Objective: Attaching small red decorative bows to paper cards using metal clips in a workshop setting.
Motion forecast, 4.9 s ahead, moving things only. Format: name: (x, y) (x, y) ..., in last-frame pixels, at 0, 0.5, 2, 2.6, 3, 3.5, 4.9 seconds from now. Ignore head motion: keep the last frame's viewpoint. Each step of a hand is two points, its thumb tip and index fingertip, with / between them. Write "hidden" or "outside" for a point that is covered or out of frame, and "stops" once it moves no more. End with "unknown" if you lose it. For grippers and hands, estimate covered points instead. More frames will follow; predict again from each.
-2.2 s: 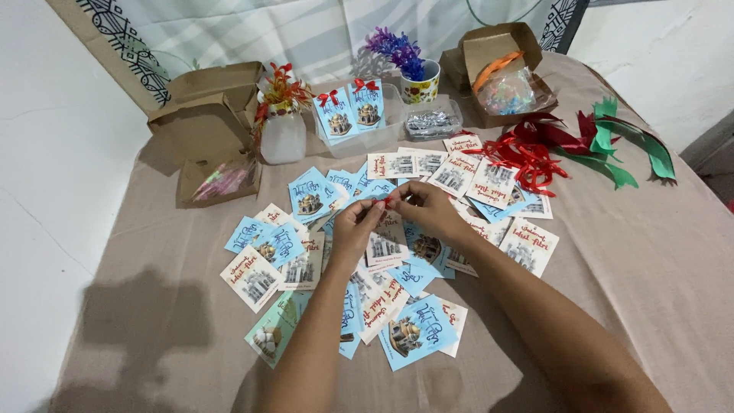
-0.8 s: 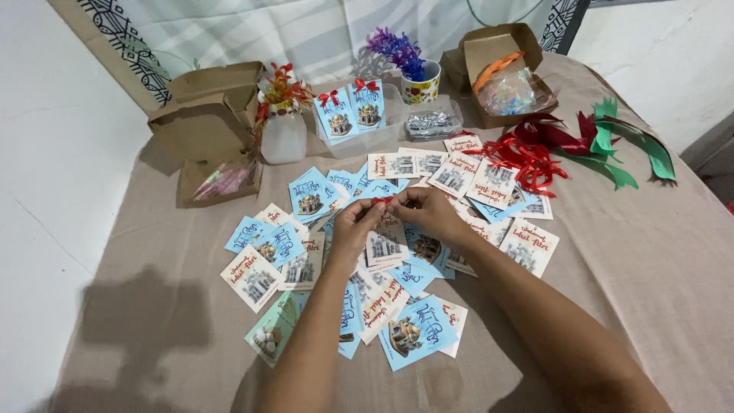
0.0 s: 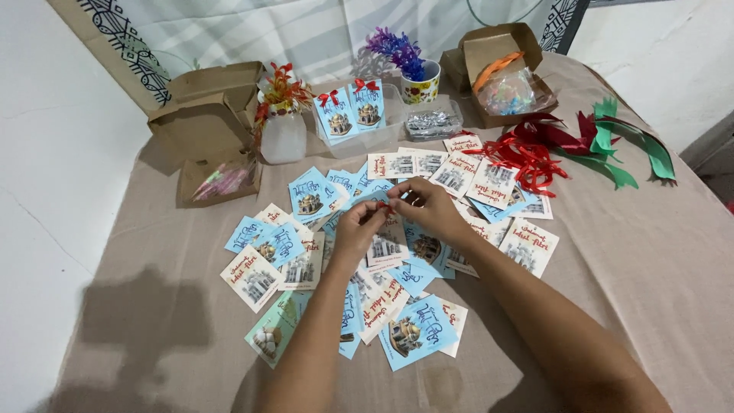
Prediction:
small red ribbon bow: (387, 206) (387, 208) (361, 192) (384, 205) (386, 206) (384, 207) (377, 199)
thin silver metal tie: hidden hidden hidden hidden hidden (417, 124) (387, 191)
left hand: (389, 210)/(391, 212) (389, 210)/(394, 216) (361, 195)/(365, 202) (385, 208)/(385, 210) (385, 209)/(386, 210) (385, 209)/(387, 212) (376, 202)/(381, 207)
right hand: (391, 204)/(390, 197) (390, 206)/(389, 205) (408, 188)/(409, 182) (452, 140)/(451, 138) (430, 116)/(432, 112) (412, 122)/(435, 132) (390, 189)/(389, 187)

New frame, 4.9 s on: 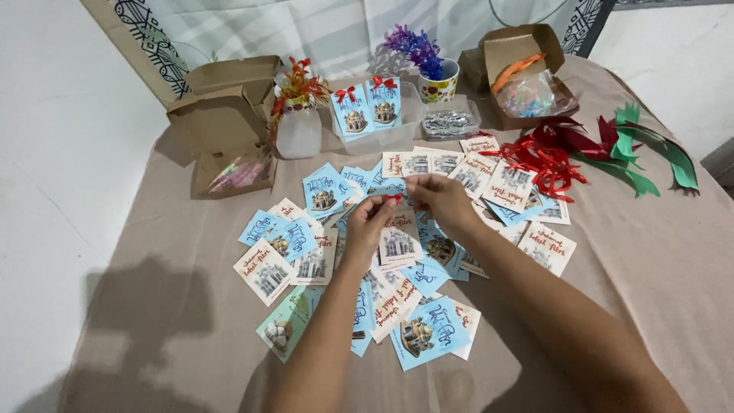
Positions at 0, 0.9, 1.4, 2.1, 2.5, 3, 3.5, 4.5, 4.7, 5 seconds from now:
thin silver metal tie: (404, 190) (399, 205) (398, 205) (392, 206) (390, 204) (395, 204) (397, 208) stops
right hand: (407, 189)/(406, 187) (397, 210)/(396, 199) (400, 212)/(402, 205) (396, 222)/(403, 201) (400, 214)/(390, 196) (402, 210)/(396, 191) (401, 210)/(400, 189) (400, 203)/(399, 198) stops

